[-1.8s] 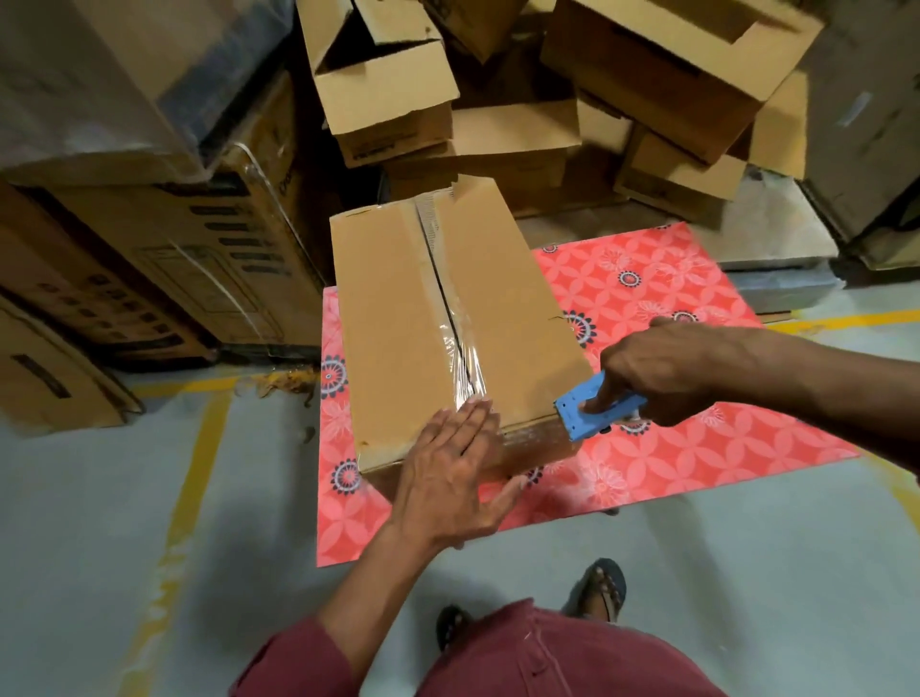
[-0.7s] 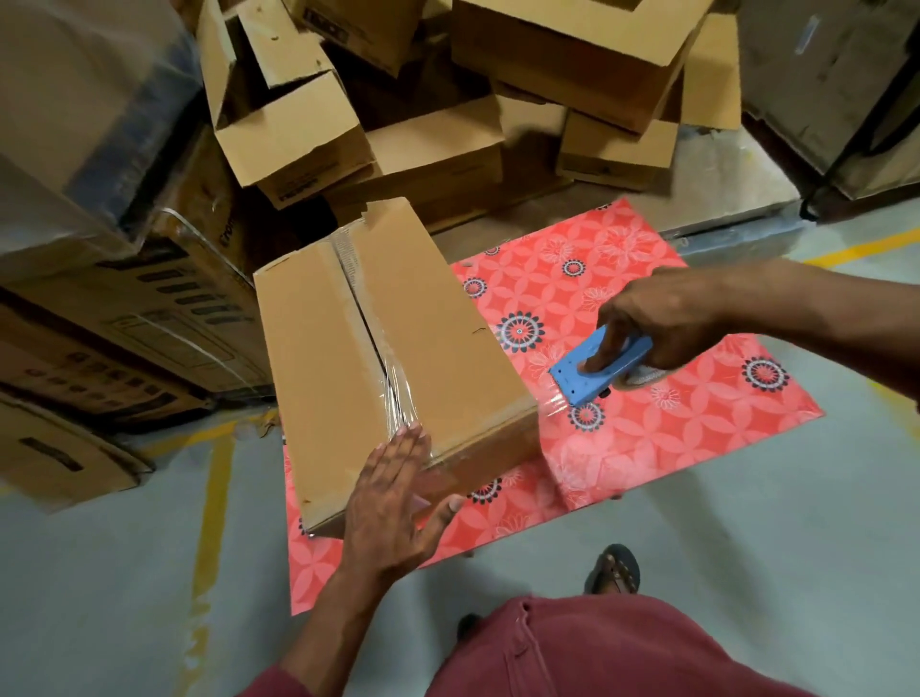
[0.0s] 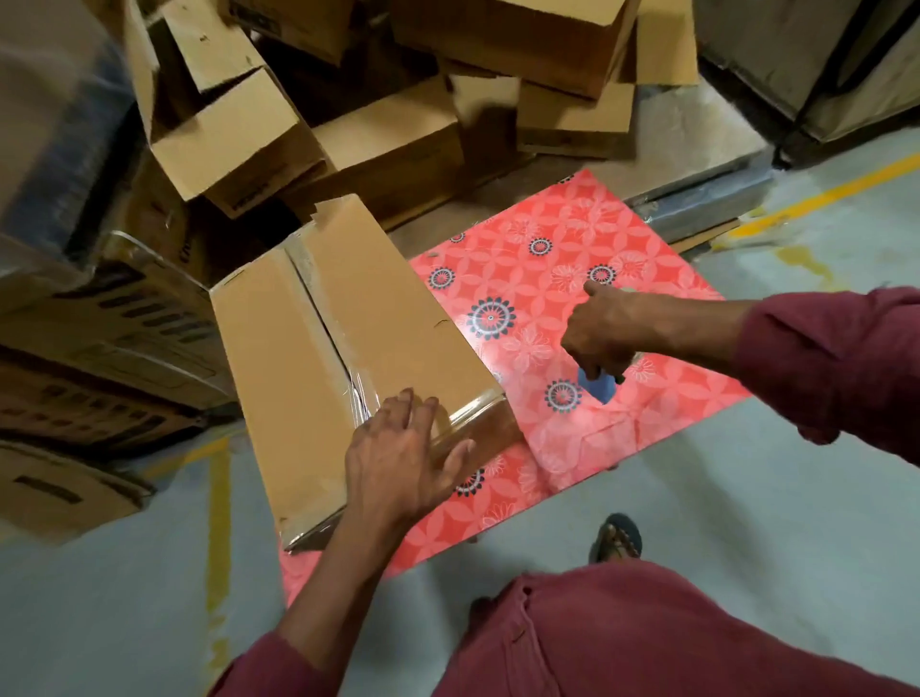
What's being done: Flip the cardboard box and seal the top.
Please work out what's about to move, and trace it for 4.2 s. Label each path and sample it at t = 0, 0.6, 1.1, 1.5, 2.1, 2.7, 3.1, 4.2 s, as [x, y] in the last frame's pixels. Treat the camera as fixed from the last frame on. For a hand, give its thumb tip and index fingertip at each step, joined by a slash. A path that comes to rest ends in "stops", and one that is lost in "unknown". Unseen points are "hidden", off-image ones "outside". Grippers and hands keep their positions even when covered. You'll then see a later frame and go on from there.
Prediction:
left hand: [463, 442]/[430, 407] [546, 433]/[511, 401] [485, 344]/[479, 328] [500, 372]/[513, 375] [500, 381]/[504, 383] [502, 380]/[503, 385] stops
right hand: [607, 378]/[591, 367] [624, 372]/[590, 375] [615, 356]/[574, 363] [592, 362]/[564, 347] [507, 458]/[505, 395] [506, 429]/[496, 428] [504, 415]/[511, 403] [463, 441]/[497, 381]

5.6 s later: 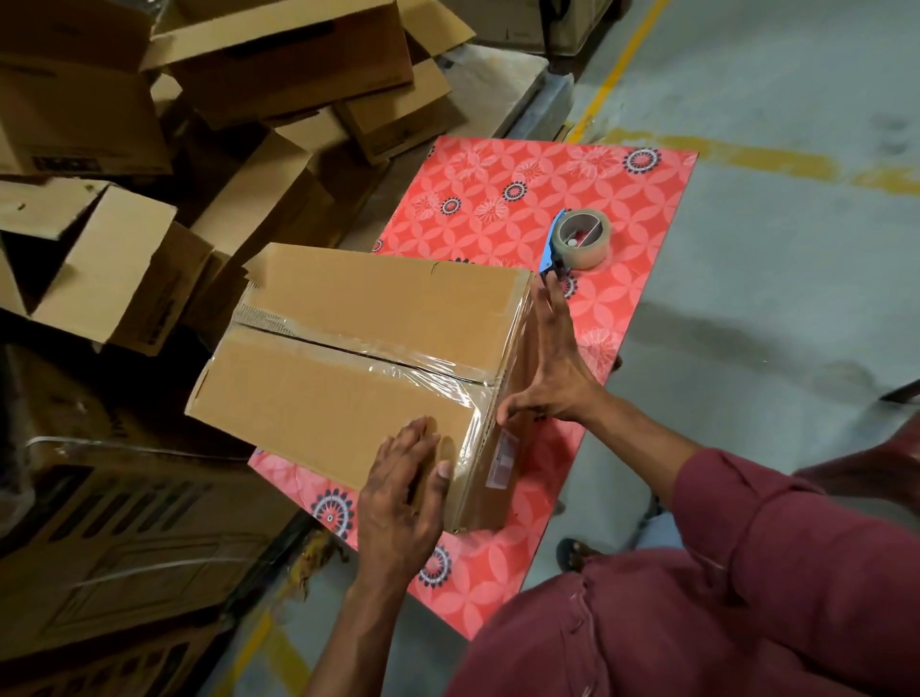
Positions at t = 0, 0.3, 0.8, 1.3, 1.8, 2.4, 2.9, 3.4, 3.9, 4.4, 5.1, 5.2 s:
taped brown cardboard box: [377, 374] [377, 374] [377, 374] [377, 374] [377, 374] [377, 374] [381, 379] [369, 412] [367, 406] [347, 421] [363, 400] [367, 382]
left hand: [442, 465]/[438, 433] [427, 496]/[431, 460] [472, 558]/[434, 461] [467, 538]/[430, 455] [470, 525]/[429, 453] [416, 459]/[405, 443] [360, 436]/[302, 461] [273, 381]/[251, 397] [460, 354]/[403, 366] [355, 544]/[322, 497] [444, 449]/[372, 506] [426, 451]/[349, 498]
right hand: [485, 410]/[536, 286] [467, 465]/[479, 319] [450, 507]/[443, 377] [467, 502]/[455, 385] [489, 512]/[452, 402] [514, 468]/[447, 395] [459, 294]/[484, 287] [448, 441]/[470, 430] [397, 216]/[452, 232] [468, 414]/[512, 436] [444, 285]/[461, 289] [465, 281]/[461, 288]

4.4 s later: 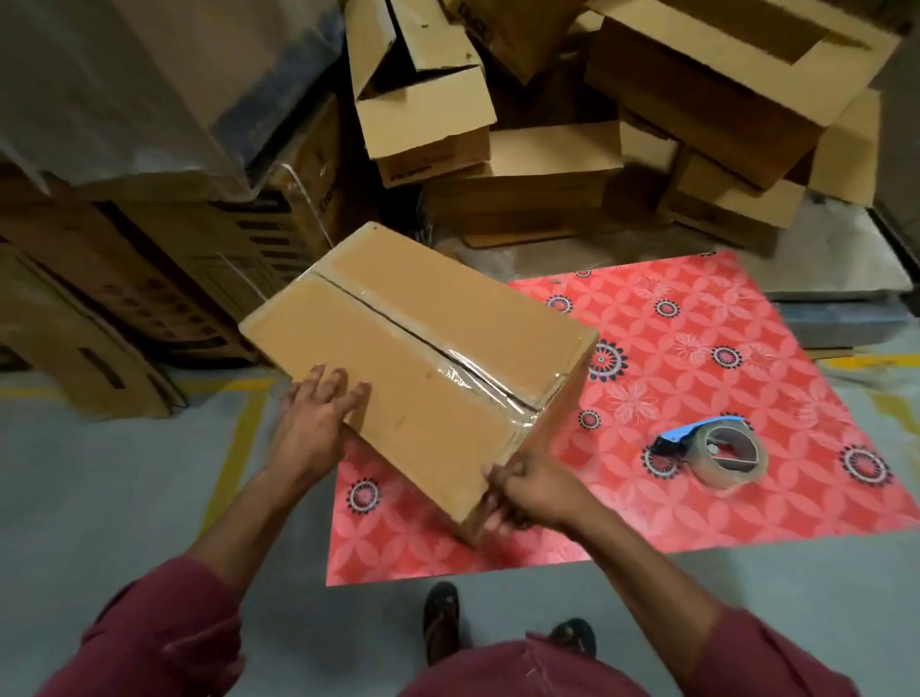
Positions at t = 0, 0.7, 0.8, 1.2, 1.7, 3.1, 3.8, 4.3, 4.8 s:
taped brown cardboard box: [424, 366] [447, 365] [463, 358] [493, 353] [487, 344] stops
blue tape dispenser with clear tape roll: [716, 450] [716, 450] [716, 450] [716, 450] [714, 450] [602, 498] [514, 413] [515, 419] [497, 436]
left hand: [343, 437]/[360, 390] [447, 464]/[374, 434] [435, 452]/[370, 413] [454, 421]/[426, 378] [727, 385]/[727, 377] [551, 508]/[575, 506] [354, 448]/[367, 453] [359, 462]/[375, 463] [363, 464]/[374, 488]
right hand: [485, 465]/[491, 514] [578, 373]/[588, 385] [595, 387]/[588, 386] [658, 417]/[644, 420] [719, 431]/[690, 412] [621, 548]/[586, 467] [523, 450]/[488, 381] [529, 439]/[486, 390] [517, 460]/[472, 405]

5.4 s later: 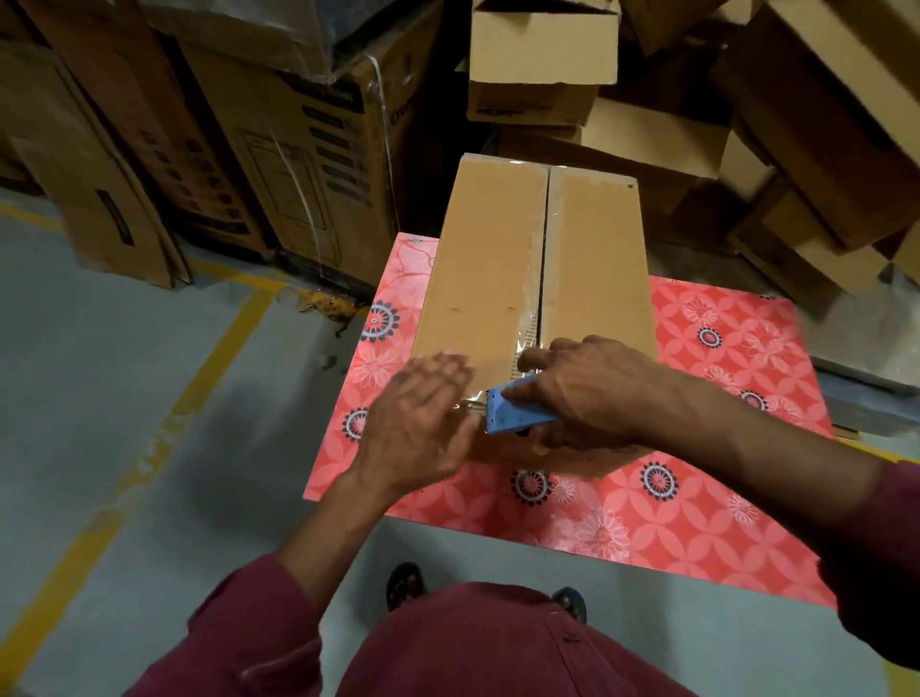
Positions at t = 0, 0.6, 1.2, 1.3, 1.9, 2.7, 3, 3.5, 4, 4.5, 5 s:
blue tape dispenser with clear tape roll: [525, 410] [616, 426] [761, 454] [752, 455] [718, 460] [716, 474] [714, 505] [708, 476] stops
left hand: [468, 412]/[462, 364] [464, 439]/[473, 384] [464, 441]/[477, 386] [468, 443]/[478, 387] [664, 483]/[670, 433] [674, 489]/[661, 448] [703, 486]/[659, 447] [636, 377]/[602, 353] [352, 392]/[382, 375] [369, 399]/[399, 370] [363, 415]/[381, 377]
right hand: [525, 448]/[504, 398] [633, 439]/[597, 425] [820, 470]/[744, 448] [818, 472]/[738, 450] [754, 487]/[708, 463] [716, 489]/[703, 463] [732, 503]/[703, 490] [712, 447]/[676, 412] [394, 453]/[410, 380] [409, 445]/[444, 374] [395, 465]/[429, 378]

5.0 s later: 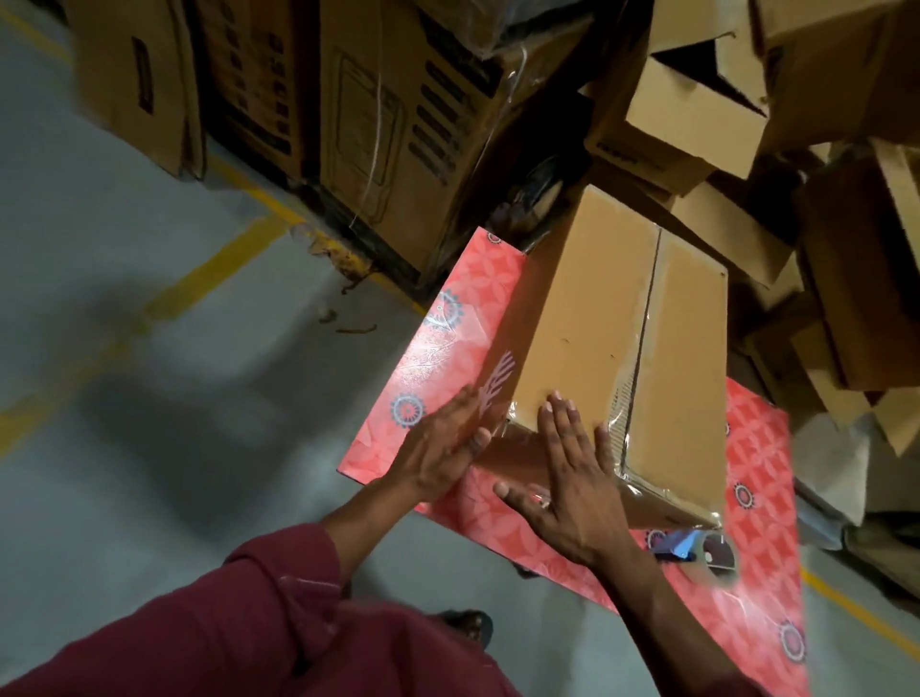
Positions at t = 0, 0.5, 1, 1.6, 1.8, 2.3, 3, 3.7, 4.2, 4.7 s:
left hand: [489, 426]/[482, 383] [759, 560]/[741, 504] [727, 565]/[748, 512] [717, 568]/[724, 524] [730, 568]/[765, 531] [764, 569]/[806, 509] [769, 559]/[808, 500] [554, 419]/[599, 370] [504, 433]/[581, 402] [512, 439]/[581, 405]
right hand: [500, 482]/[545, 405] [778, 548]/[792, 514] [713, 538]/[715, 507] [685, 527]/[756, 532] [624, 515]/[707, 542] [720, 566]/[704, 545] [681, 533]/[696, 522] [582, 506]/[596, 498] [508, 469]/[513, 460] [496, 465]/[503, 455]

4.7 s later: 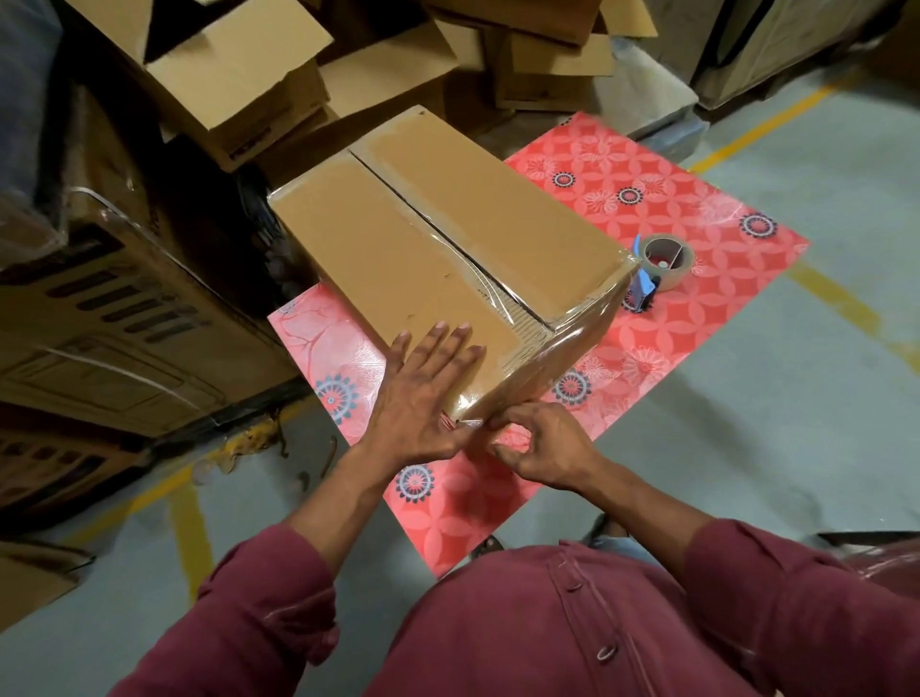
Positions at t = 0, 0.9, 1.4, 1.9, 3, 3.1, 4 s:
left hand: [477, 418]/[474, 340] [483, 466]/[484, 389] [479, 398]/[465, 361] [478, 394]/[469, 344] [601, 321]/[574, 269] [601, 322]/[575, 269] [597, 295]/[545, 243]
right hand: [494, 447]/[489, 431] [494, 431]/[516, 354] [497, 378]/[506, 326] [522, 361]/[572, 296] [564, 305]/[620, 274] [559, 317]/[620, 283] [582, 328]/[626, 281]

